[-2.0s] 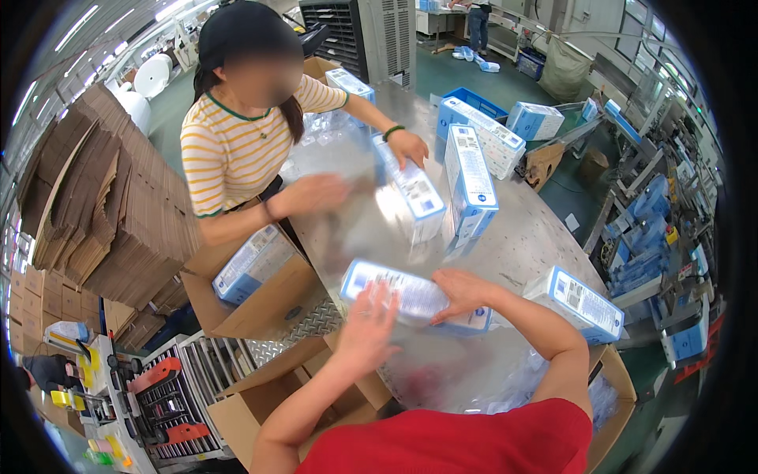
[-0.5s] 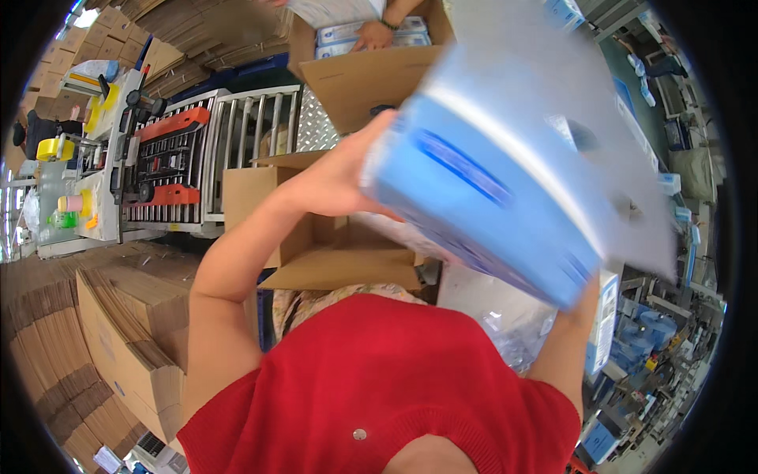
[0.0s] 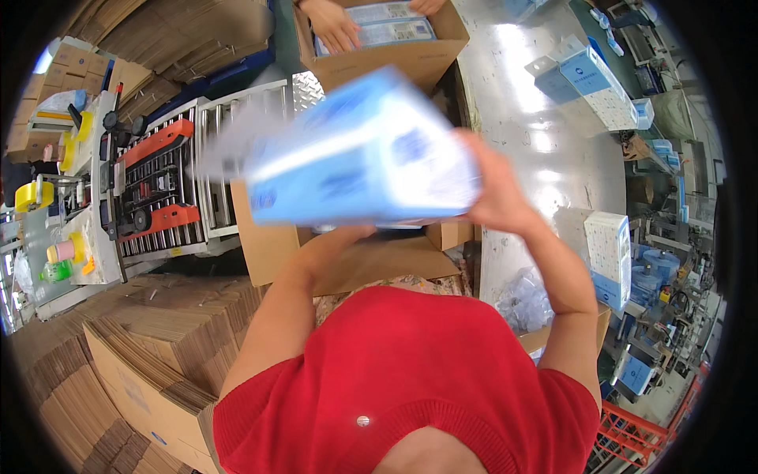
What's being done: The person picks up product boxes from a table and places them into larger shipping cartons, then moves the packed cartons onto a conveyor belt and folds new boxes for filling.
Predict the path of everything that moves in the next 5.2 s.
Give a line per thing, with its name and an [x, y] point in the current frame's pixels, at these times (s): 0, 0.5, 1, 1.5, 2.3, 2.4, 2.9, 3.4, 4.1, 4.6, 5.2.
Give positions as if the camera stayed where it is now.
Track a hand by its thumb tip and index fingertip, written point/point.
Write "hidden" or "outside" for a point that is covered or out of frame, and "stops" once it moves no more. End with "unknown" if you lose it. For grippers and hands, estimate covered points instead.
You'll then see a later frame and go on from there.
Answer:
blue and white tissue pack: [400, 224] [381, 235] [382, 230] [382, 230] hidden hidden hidden hidden hidden hidden hidden
blue and white tissue pack: [361, 154] [370, 202] [397, 187] [397, 187] [397, 187] [397, 187] hidden hidden hidden hidden hidden
blue and white tissue pack: hidden hidden [591, 94] [551, 151] [453, 180] [375, 220] [387, 253] [381, 245] stops
blue and white tissue pack: hidden hidden [623, 109] [607, 95] [551, 135] [543, 131] [382, 201] [368, 180] [373, 177] [409, 176] hidden
blue and white tissue pack: hidden hidden hidden [612, 108] [612, 108] [612, 108] [612, 108] [612, 108] [612, 108] [579, 100] [537, 133]
left hand: [375, 235]/[379, 208] [393, 239]/[392, 218] [481, 180]/[487, 155] [527, 168]/[551, 142] [390, 227]/[392, 157] [367, 243]/[372, 201] [399, 212]/[391, 197] [351, 226]/[348, 189] [363, 200]/[363, 184] [400, 157]/[404, 150] [538, 147]/[566, 114]
right hand: [435, 208]/[444, 136] [385, 195]/[379, 187] [586, 113]/[607, 109] [589, 121]/[604, 102] [563, 159]/[575, 131] [554, 149]/[568, 122] [414, 200]/[395, 170] [412, 203]/[412, 193] [551, 243]/[555, 241] [546, 128]/[557, 120] [557, 153]/[563, 107]

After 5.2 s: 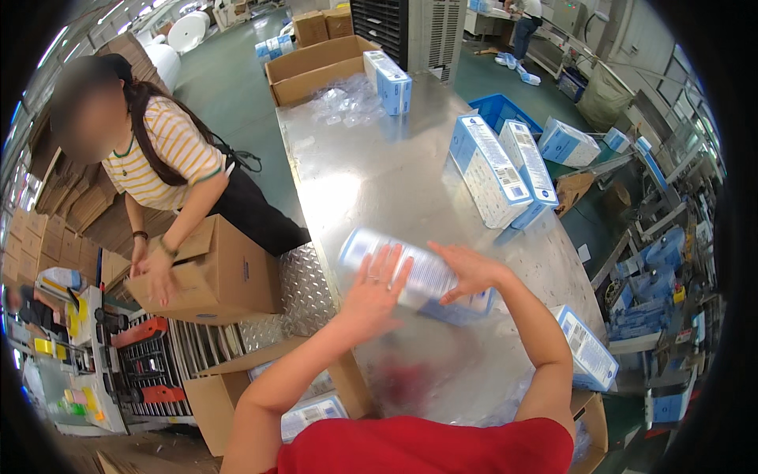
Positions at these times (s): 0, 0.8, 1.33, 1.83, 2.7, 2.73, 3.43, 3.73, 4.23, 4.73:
open brown shipping carton: [284, 393] [284, 393] [284, 393] [272, 385] [259, 386] [255, 384] [268, 376] [215, 358] [156, 349] [123, 373]
blue and white tissue pack: [417, 277] [304, 410] [281, 400] [216, 423] [216, 423] [216, 423] hidden hidden hidden hidden
blue and white tissue pack: [488, 169] [428, 269] [232, 404] [272, 357] [247, 361] [247, 361] hidden hidden hidden hidden
left hand: [401, 306]/[409, 260] [274, 405]/[257, 362] [304, 390]/[305, 374] [223, 420]/[203, 402] [261, 449]/[268, 417] [257, 439]/[262, 411] [239, 371]/[229, 358] [193, 340]/[191, 328] [152, 334]/[143, 324] [154, 369]/[140, 362]
right hand: [447, 286]/[437, 231] [488, 303]/[494, 251] [308, 395]/[277, 358] [284, 360]/[264, 338] [284, 383]/[286, 364] [279, 380]/[285, 363] [316, 350]/[327, 332] [254, 340]/[271, 320] [178, 323]/[186, 301] [182, 334]/[183, 327]

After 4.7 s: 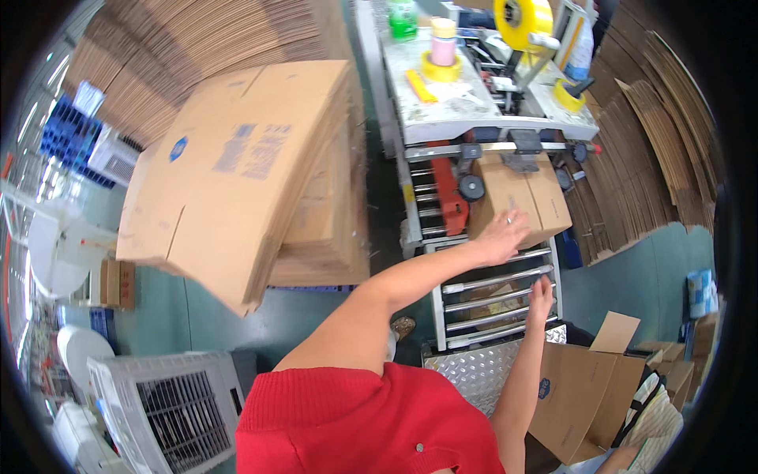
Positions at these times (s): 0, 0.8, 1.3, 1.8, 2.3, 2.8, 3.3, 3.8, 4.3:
open brown shipping carton: [519, 199] [499, 203] [499, 203] hidden hidden hidden hidden hidden hidden
brown shipping carton with blue logo: [231, 172] [226, 175] [246, 199] [498, 460] [507, 429] [511, 420] [509, 418] [500, 407] [489, 434]
left hand: [517, 255]/[529, 232] [233, 277]/[230, 262] [203, 306]/[203, 292] outside [559, 365]/[553, 319] [536, 361]/[551, 325] [463, 401]/[506, 367] [486, 412]/[495, 398] [514, 333]/[517, 322]
right hand: [539, 285]/[543, 280] [528, 365]/[526, 360] [539, 382]/[540, 373] outside outside outside [519, 459]/[551, 465] [562, 405]/[578, 398] [518, 472]/outside

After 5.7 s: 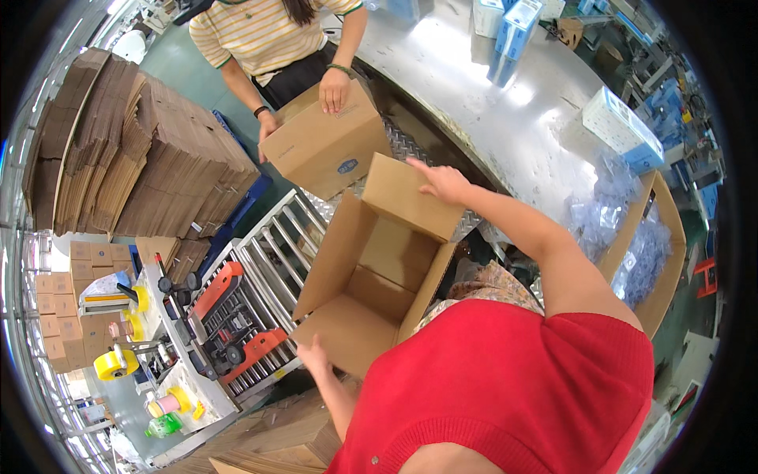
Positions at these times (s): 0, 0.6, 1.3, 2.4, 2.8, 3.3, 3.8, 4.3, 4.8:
brown shipping carton with blue logo: [379, 267] [405, 239] [423, 226] stops
blue and white tissue pack: [518, 30] [524, 21] [495, 47] [412, 199] [441, 250] [455, 223] [455, 223] [455, 223] hidden
blue and white tissue pack: [488, 14] [488, 14] outside [461, 49] [418, 210] [432, 215] stops
blue and white tissue pack: hidden [507, 13] [507, 13] [507, 13] [507, 13] [507, 13] [453, 77] [485, 119] [432, 241]
blue and white tissue pack: hidden hidden hidden hidden [505, 2] [505, 2] [505, 2] [487, 23] [494, 59]
left hand: [315, 332]/[297, 329] [330, 264]/[316, 266] [490, 101]/[488, 60] [426, 219]/[409, 189] [450, 257]/[439, 236] [437, 215]/[427, 202] [481, 95]/[471, 60] [497, 104]/[494, 80] [442, 250]/[424, 222]
right hand: [426, 195]/[415, 166] [507, 59]/[490, 44] [467, 16]/outside [497, 70]/[487, 30] [429, 216]/[404, 201] [482, 63]/[484, 51] [499, 76]/[485, 53] [502, 37]/[504, 15] [522, 77]/[515, 47]

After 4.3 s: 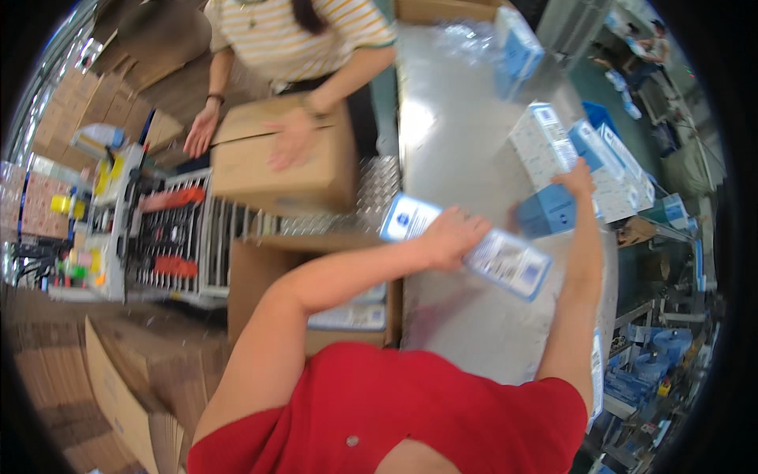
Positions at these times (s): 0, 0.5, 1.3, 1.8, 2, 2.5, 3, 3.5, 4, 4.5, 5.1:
blue and white tissue pack: [465, 246] [318, 314] [329, 330] stops
blue and white tissue pack: [551, 160] [495, 217] [328, 276] [336, 269] [337, 270] [326, 272] stops
blue and white tissue pack: hidden hidden hidden hidden hidden hidden [594, 185] [594, 185] [598, 182] [520, 264] [477, 295]
blue and white tissue pack: hidden hidden hidden hidden hidden hidden hidden [670, 202] [670, 202] [670, 202] [533, 209]
small clear plastic piece: hidden hidden hidden hidden [470, 386] [422, 322] [429, 315] hidden hidden hidden hidden
left hand: [464, 257]/[483, 232] [315, 327]/[322, 294] [331, 306]/[324, 276] [326, 290]/[324, 271] [336, 293]/[339, 275] [328, 311]/[337, 283] [344, 313]/[349, 310] [334, 302]/[349, 280] [406, 281]/[422, 257] [476, 284]/[516, 252] [442, 292]/[483, 277]
right hand: [558, 182]/[581, 162] [521, 248]/[541, 215] [357, 290]/[354, 273] [452, 335]/[456, 334] [470, 384]/[481, 379] [436, 318]/[435, 311] [433, 325]/[433, 322] [557, 273]/[571, 272] [573, 175]/[607, 181] [558, 258]/[572, 216] [508, 218]/[511, 172]

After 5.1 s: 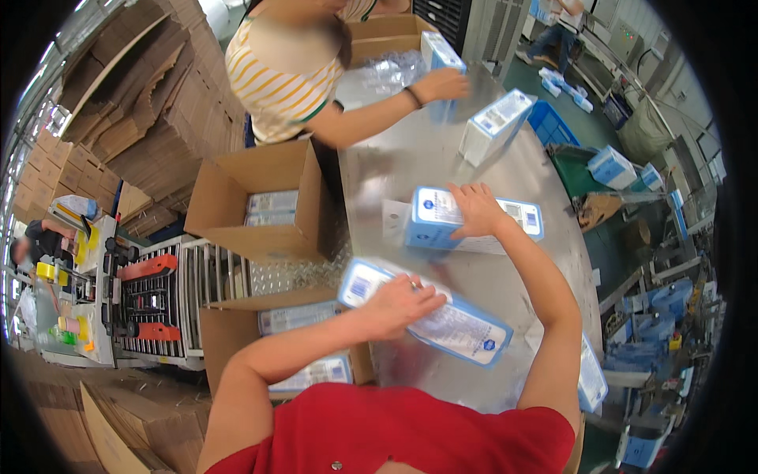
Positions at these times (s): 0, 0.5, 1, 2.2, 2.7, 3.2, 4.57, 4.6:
brown shipping carton with blue logo: [290, 344] [290, 344] [290, 344] [281, 325] [254, 326] [269, 324] [126, 297] [123, 303]
blue and white tissue pack: [424, 312] [286, 317] [300, 341] [284, 328] [284, 328] hidden hidden hidden
blue and white tissue pack: [474, 220] [456, 219] [312, 276] [274, 299] [274, 299] hidden hidden hidden
left hand: [402, 318]/[438, 296] [259, 354]/[250, 306] [302, 346]/[303, 321] [257, 375]/[245, 334] [247, 349]/[232, 319] [242, 316]/[225, 300] [148, 324]/[133, 313] [143, 335]/[128, 324]
right hand: [462, 236]/[457, 191] [493, 206]/[486, 197] [368, 291]/[372, 258] [351, 297]/[376, 291] [259, 301]/[272, 295] [319, 297]/[333, 278] [218, 292]/[222, 285] [229, 290]/[231, 283]

